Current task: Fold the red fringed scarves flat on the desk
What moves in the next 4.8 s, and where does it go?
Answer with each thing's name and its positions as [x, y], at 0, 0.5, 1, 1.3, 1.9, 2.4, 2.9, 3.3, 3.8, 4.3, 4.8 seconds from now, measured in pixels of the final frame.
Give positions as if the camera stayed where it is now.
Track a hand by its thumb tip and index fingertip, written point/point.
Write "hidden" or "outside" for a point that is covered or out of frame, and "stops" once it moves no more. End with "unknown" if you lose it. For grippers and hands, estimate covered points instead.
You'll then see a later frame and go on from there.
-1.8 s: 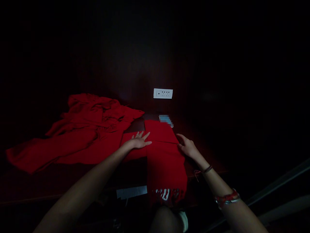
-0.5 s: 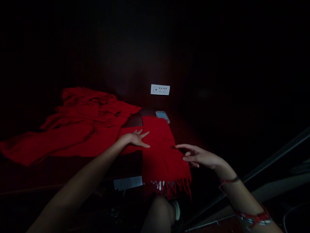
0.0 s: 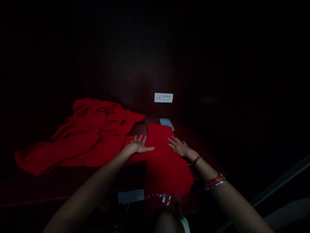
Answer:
red fringed scarf: [164, 159] [164, 158] [161, 153] [162, 154] [164, 153] [162, 151] [162, 151] [164, 152] [161, 154] [160, 155] [159, 156]
right hand: [169, 145]/[168, 138] [155, 133]/[154, 131] [151, 126]/[153, 126] [155, 122]/[157, 122] [164, 122]/[163, 122] [155, 121]/[154, 121] [155, 118]/[155, 118] [152, 130]/[151, 127] [160, 127]/[160, 122] [170, 138]/[171, 132] [164, 146]/[162, 139]

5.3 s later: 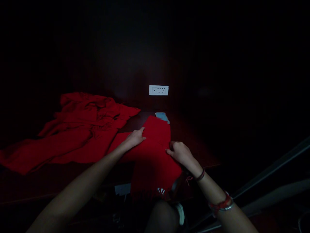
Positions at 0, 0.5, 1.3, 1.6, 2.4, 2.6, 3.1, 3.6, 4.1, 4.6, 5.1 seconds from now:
left hand: [145, 138]/[145, 129] [142, 137]/[144, 129] [144, 137]/[149, 137] [147, 140]/[152, 135] [149, 136]/[150, 128] [147, 134]/[147, 126] [147, 134]/[145, 129] [147, 134]/[143, 127] [139, 133]/[134, 129] [139, 133]/[134, 126] [139, 137]/[139, 131]
right hand: [168, 150]/[171, 150] [174, 149]/[173, 145] [172, 150]/[165, 145] [172, 152]/[166, 147] [155, 131]/[159, 124] [150, 130]/[152, 123] [157, 131]/[163, 125] [159, 129]/[166, 122] unknown

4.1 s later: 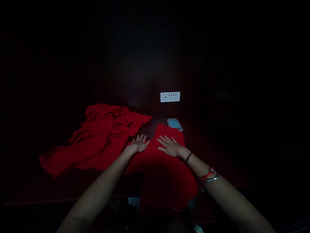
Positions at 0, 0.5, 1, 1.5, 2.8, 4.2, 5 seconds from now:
left hand: [150, 141]/[146, 136] [150, 141]/[146, 134] [150, 146]/[150, 138] [149, 144]/[149, 140] [162, 131]/[160, 125] [155, 149]/[151, 141] [144, 153]/[146, 146]

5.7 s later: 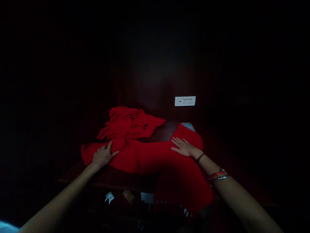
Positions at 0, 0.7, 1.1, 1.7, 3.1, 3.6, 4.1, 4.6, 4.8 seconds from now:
red fringed scarf: [177, 162] [179, 155] [179, 157] [180, 158] [176, 157] stops
left hand: [117, 150]/[112, 141] [176, 120]/[177, 121] [160, 134]/[161, 133] [169, 139]/[172, 135] [160, 140]/[162, 139] [164, 141]/[165, 138] [160, 139]/[161, 138] [173, 153]/[175, 144] [172, 152]/[174, 144]
right hand: [172, 149]/[171, 140] [186, 129]/[182, 125] [204, 123]/[199, 122] unknown

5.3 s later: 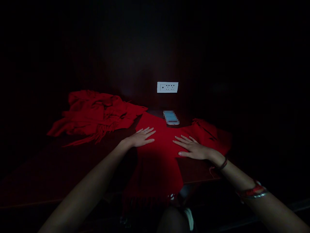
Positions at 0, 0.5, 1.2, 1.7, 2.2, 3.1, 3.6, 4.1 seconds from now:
red fringed scarf: [159, 148] [159, 151] [154, 153] [154, 151] [151, 153] [149, 153] stops
left hand: [153, 141]/[155, 132] [149, 150]/[147, 147] [140, 155]/[142, 151] [137, 152]/[140, 148] [131, 153]/[138, 149] [127, 149]/[130, 140] [124, 151]/[133, 142] [124, 153]/[135, 143]
right hand: [179, 154]/[173, 142] [175, 159]/[177, 157] [170, 155]/[165, 150] [168, 149]/[164, 147] [170, 156]/[161, 148] [151, 138]/[146, 135] [167, 145]/[159, 136] [167, 145]/[159, 139]

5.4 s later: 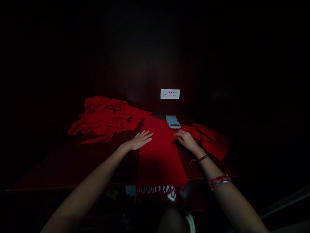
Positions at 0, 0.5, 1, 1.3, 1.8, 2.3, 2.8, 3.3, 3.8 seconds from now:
right hand: [179, 138]/[172, 136] [179, 136]/[176, 135] [174, 129]/[173, 130] [177, 128]/[177, 129] [172, 127]/[173, 127] [165, 140]/[164, 132] [170, 141]/[169, 132] [168, 146]/[164, 134] [168, 147]/[165, 139]

